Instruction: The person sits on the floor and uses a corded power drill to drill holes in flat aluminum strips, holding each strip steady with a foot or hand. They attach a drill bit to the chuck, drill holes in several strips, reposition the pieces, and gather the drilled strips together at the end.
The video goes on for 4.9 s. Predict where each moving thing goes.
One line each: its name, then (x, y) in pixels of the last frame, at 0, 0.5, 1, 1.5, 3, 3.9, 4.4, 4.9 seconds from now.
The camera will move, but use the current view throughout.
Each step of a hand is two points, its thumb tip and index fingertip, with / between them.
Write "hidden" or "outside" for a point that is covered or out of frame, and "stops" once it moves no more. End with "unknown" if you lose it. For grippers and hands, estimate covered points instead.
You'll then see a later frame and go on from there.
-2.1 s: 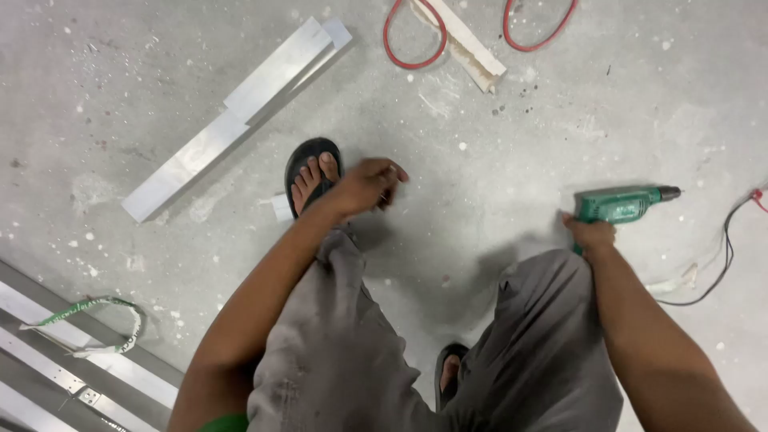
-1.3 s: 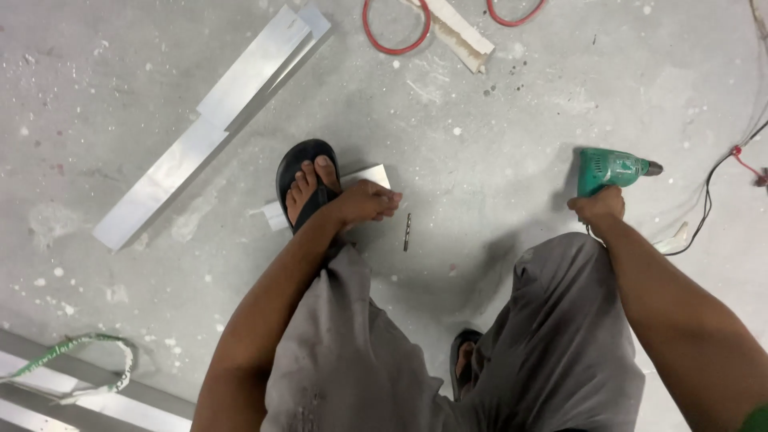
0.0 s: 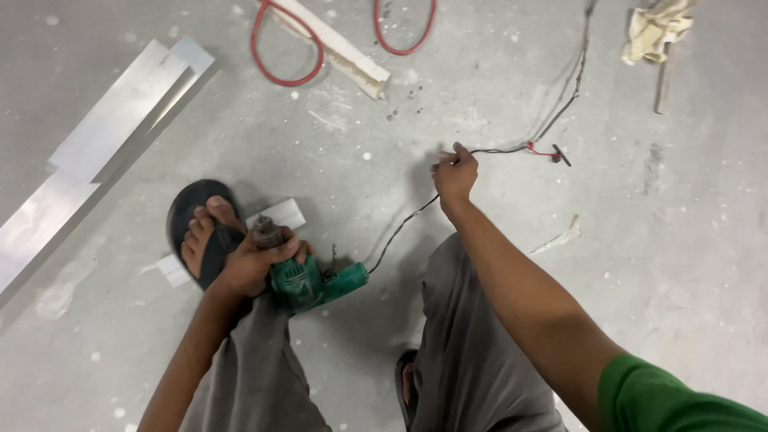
green corded power drill: (298, 278) (286, 274) (286, 273) (284, 290) (271, 297) (294, 299) (280, 293) (281, 292)
chuck key with red tie: (560, 155) (560, 155) (340, 85) hidden outside outside (57, 347) (98, 327)
thin drill bit: hidden (250, 213) (256, 209) (245, 222) (220, 227) (231, 224) stops
left hand: (292, 244)/(291, 244) (287, 235)/(289, 247) (289, 233)/(292, 247) (284, 261)/(294, 250) (258, 265)/(262, 263) (287, 278)/(285, 269) (276, 262)/(280, 263) (272, 261)/(277, 256)
right hand: (445, 163)/(455, 144) (411, 169)/(428, 146) (398, 123)/(389, 93) (267, 236)/(266, 236) (250, 226)/(262, 226) (210, 292)/(228, 258) (260, 260)/(269, 244) (267, 225)/(278, 243)

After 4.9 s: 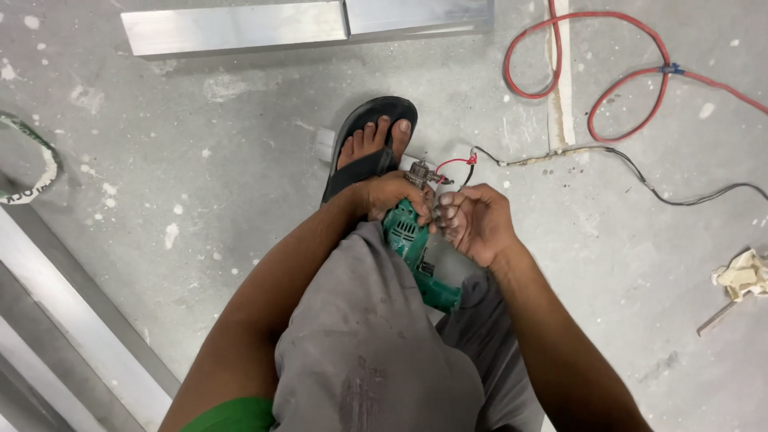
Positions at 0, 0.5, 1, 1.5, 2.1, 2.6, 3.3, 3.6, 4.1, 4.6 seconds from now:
green corded power drill: (406, 236) (404, 236) (401, 238) (403, 239) (403, 238) (405, 227) (392, 187) (377, 174) (368, 174) (375, 172)
chuck key with red tie: (440, 184) (445, 181) (438, 185) (439, 183) (469, 189) (498, 150) stops
thin drill bit: (425, 158) (427, 162) (422, 160) (424, 163) (427, 165) (420, 164) (392, 83) (366, 69) (364, 64) (373, 70)
left hand: (423, 210)/(427, 209) (425, 213)/(425, 215) (422, 213)/(425, 213) (423, 214)/(427, 214) (429, 214)/(427, 214) (425, 197)/(422, 205) (430, 124)/(410, 138) (401, 93)/(386, 121) (393, 104)/(386, 121) (404, 110)/(400, 122)
right hand: (459, 186)/(446, 202) (435, 198)/(448, 194) (452, 181)/(441, 191) (425, 202)/(440, 176) (474, 208)/(467, 206) (392, 249)/(404, 217) (376, 227)/(396, 171) (383, 222)/(404, 160) (381, 222)/(398, 165) (382, 222)/(404, 158)

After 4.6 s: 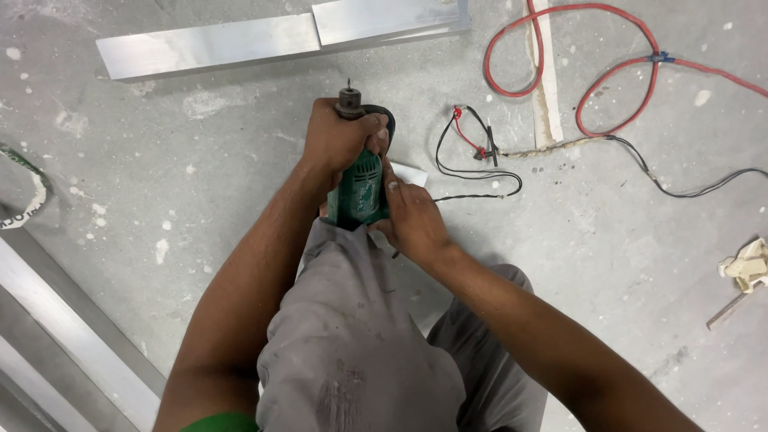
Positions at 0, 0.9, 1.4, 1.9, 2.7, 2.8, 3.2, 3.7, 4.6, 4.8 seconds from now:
green corded power drill: (360, 182) (401, 280) (384, 285) (389, 284) (412, 269) (420, 251) (386, 189) (351, 187) (362, 192) (362, 194)
thick twist drill bit: hidden hidden (424, 241) (450, 212) (462, 201) (467, 177) (384, 86) (319, 86) (361, 86) (367, 87)
thin drill bit: (349, 83) (420, 218) (443, 214) stops
left hand: (383, 120)/(379, 132) (440, 247)/(412, 242) (411, 272)/(387, 250) (419, 265)/(402, 255) (449, 260)/(435, 258) (458, 240)/(447, 228) (435, 159)/(414, 150) (370, 128)/(351, 128) (389, 133)/(381, 149) (390, 132)/(382, 151)
right hand: (372, 230)/(390, 166) (430, 313)/(406, 300) (414, 240)/(423, 252) (468, 200)/(463, 194) (456, 216)/(450, 209) (473, 207)/(470, 172) (397, 237)/(409, 186) (390, 217)/(379, 191) (391, 217)/(393, 197) (392, 215)/(393, 181)

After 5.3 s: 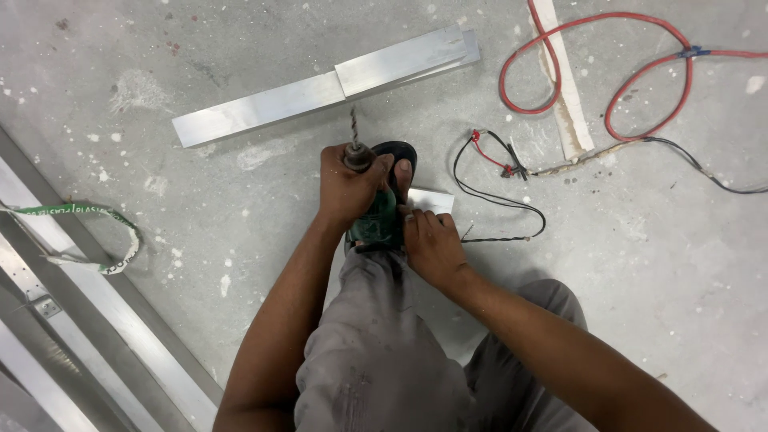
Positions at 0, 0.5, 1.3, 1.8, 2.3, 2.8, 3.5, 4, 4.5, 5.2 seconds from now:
green corded power drill: (377, 221) (385, 231) (388, 231) (390, 233) (393, 227) (417, 247) (423, 259) (404, 249) (419, 252) (421, 257)
chuck key with red tie: (515, 166) (509, 159) (412, 165) (416, 166) (413, 155) (448, 172) (480, 184) (418, 181) (432, 175) (460, 184)
thick twist drill bit: (354, 126) (376, 127) (385, 122) (394, 129) (389, 125) (449, 148) (484, 175) (406, 132) (426, 128) (473, 143)
left hand: (389, 157)/(380, 177) (399, 164)/(399, 183) (409, 178)/(408, 172) (412, 184)/(406, 183) (400, 157)/(409, 175) (442, 190)/(408, 184) (472, 221)/(450, 203) (403, 159)/(426, 189) (427, 164)/(420, 168) (480, 185)/(431, 184)
right hand: (412, 238)/(410, 217) (506, 155)/(525, 134) (423, 171)/(418, 164) (421, 166)/(422, 153) (422, 135)/(408, 152) (468, 140)/(449, 164) (499, 175)/(470, 169) (418, 181)/(428, 165) (451, 177)/(437, 188) (483, 170)/(452, 174)

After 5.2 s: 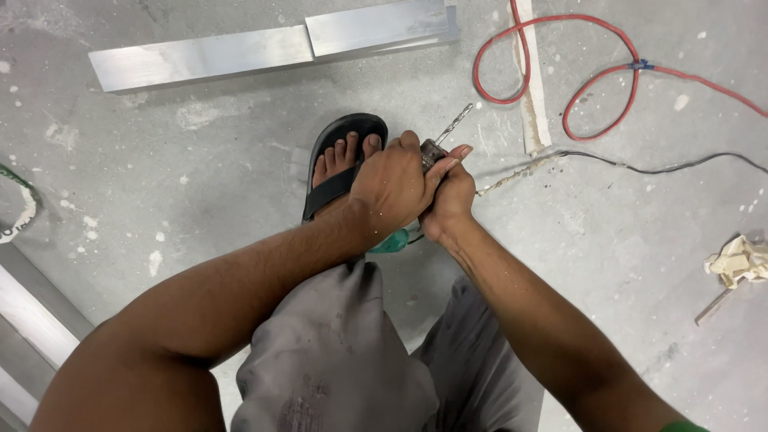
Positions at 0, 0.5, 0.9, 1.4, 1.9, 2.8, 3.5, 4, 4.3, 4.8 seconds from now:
green corded power drill: (391, 239) (407, 228) (407, 186) (465, 209) (506, 253) (536, 287) (524, 287) (529, 265) (530, 287) (521, 282)
chuck key with red tie: (436, 166) (445, 179) (501, 161) (582, 156) stops
thick twist drill bit: (455, 122) (466, 120) (383, 57) (484, 83) (504, 156) (522, 193) (491, 202) (489, 191) (486, 211) (479, 207)
short aluminum strip: (377, 26) (377, 26) (377, 26) (377, 26) (379, 30) (417, 182) (393, 181) (387, 179) (379, 178) (365, 177)
left hand: (458, 167)/(405, 162) (466, 156)/(429, 163) (403, 79)/(399, 124) (497, 108)/(473, 151) (449, 82)/(438, 26) (408, 185)/(426, 163) (374, 183)/(394, 163) (411, 198)/(407, 179) (404, 185)/(407, 179) (395, 185)/(398, 176)
right hand: (456, 154)/(426, 154) (482, 143)/(459, 184) (531, 145)/(505, 169) (476, 262)/(500, 191) (509, 312)/(525, 243) (519, 349)/(527, 321) (528, 363)/(516, 319) (540, 341)/(523, 299) (546, 361)/(525, 313) (528, 355)/(516, 315)

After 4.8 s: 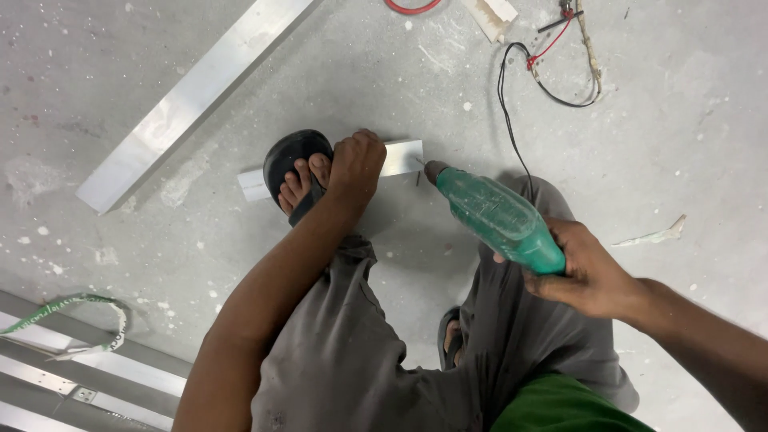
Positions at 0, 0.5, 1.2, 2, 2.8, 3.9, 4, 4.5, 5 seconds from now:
green corded power drill: (497, 217) (452, 256) (445, 219) (456, 233) (443, 233) (438, 235) (442, 237) (433, 218) (431, 215)
thick twist drill bit: (419, 162) (398, 157) (394, 136) (402, 142) (402, 142) (400, 142) (400, 143) (397, 136) hidden
left hand: (363, 165)/(361, 154) (427, 240)/(477, 203) (424, 212)/(466, 167) (439, 216)/(480, 179) (428, 223)/(471, 185) (429, 217)/(464, 195) (417, 228)/(464, 197) (408, 222)/(458, 181) (409, 213)/(453, 172)
right hand: (529, 292)/(504, 255) (466, 297)/(472, 265) (447, 252)/(456, 232) (469, 271)/(469, 237) (452, 274)/(461, 239) (441, 272)/(452, 233) (445, 280)/(464, 215) (442, 249)/(447, 201) (442, 250)/(453, 198)

